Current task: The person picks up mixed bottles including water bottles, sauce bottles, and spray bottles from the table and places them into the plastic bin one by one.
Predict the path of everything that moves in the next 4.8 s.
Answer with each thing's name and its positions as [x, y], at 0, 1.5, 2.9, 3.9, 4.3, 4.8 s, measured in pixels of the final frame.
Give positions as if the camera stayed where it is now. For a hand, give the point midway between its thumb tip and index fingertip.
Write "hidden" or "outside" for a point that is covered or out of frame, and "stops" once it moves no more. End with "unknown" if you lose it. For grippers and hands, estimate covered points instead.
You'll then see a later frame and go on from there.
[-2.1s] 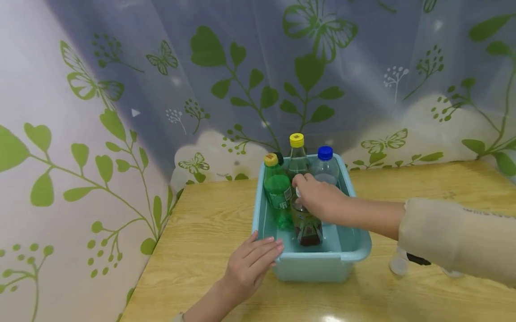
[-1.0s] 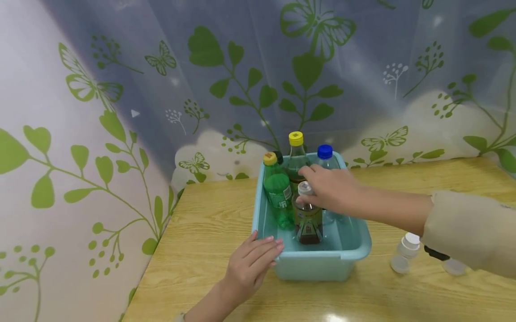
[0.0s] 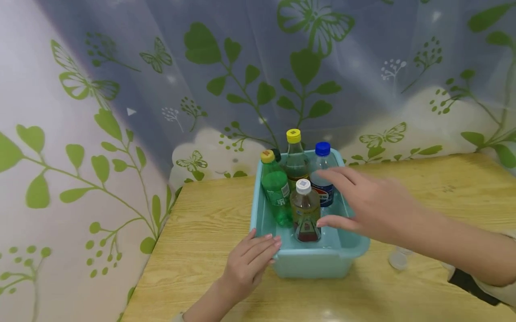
right hand: [315, 195] [372, 217] [399, 239] stops

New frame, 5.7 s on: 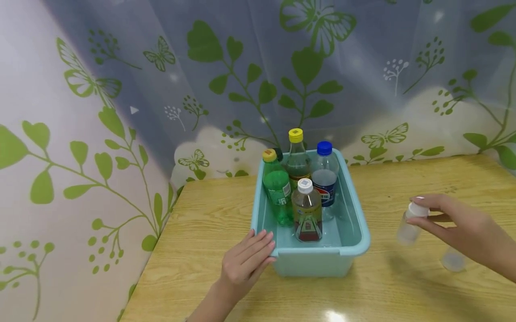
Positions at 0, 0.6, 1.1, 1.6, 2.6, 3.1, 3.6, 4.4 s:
small clear spray bottle: [412, 224] [407, 203] [389, 192] [360, 196] [297, 212] [283, 212] [282, 230] [285, 231]
right hand: [406, 214] [403, 192] [378, 178] [346, 183] [284, 199] [274, 203] [279, 217] [281, 219]

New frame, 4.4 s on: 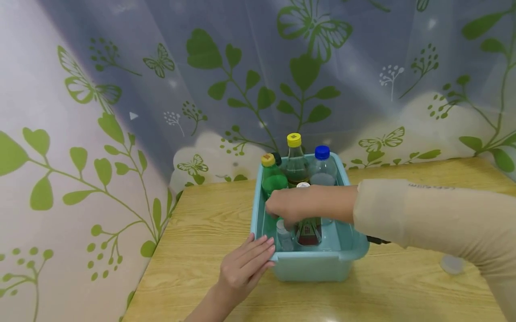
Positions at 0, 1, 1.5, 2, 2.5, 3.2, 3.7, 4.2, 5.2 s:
right hand: [281, 223] [289, 231] [291, 244] [319, 251] [354, 230] [404, 214] [428, 221] [440, 236] [451, 240]

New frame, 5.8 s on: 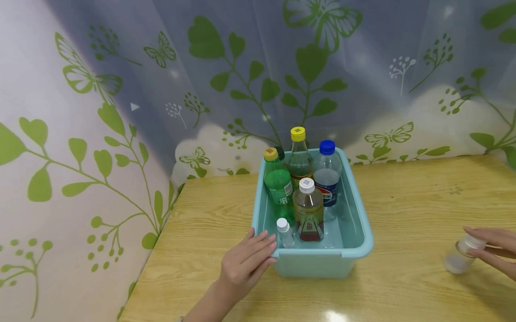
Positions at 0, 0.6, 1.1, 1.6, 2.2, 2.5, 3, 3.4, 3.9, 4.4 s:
small clear bottle with wide white cap: [464, 254] [459, 250] [459, 232] [452, 209] [430, 186] [402, 177] [347, 183] [335, 196] [333, 216] [335, 223]
right hand: [455, 228] [450, 223] [455, 211] [445, 184] [421, 164] [391, 161] [337, 171] [328, 186] [325, 202] [332, 205]

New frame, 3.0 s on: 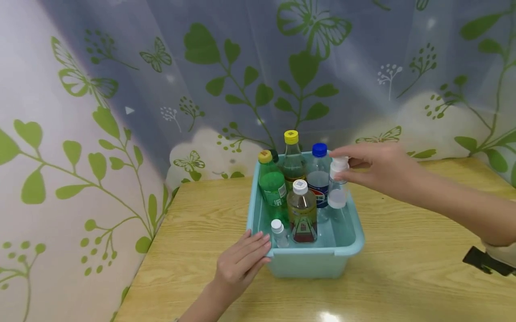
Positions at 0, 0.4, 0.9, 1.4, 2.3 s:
small clear bottle with wide white cap: [338, 182] [328, 197] [326, 216] [327, 224] [325, 225]
right hand: [329, 172] [321, 187] [318, 203] [325, 206] unknown

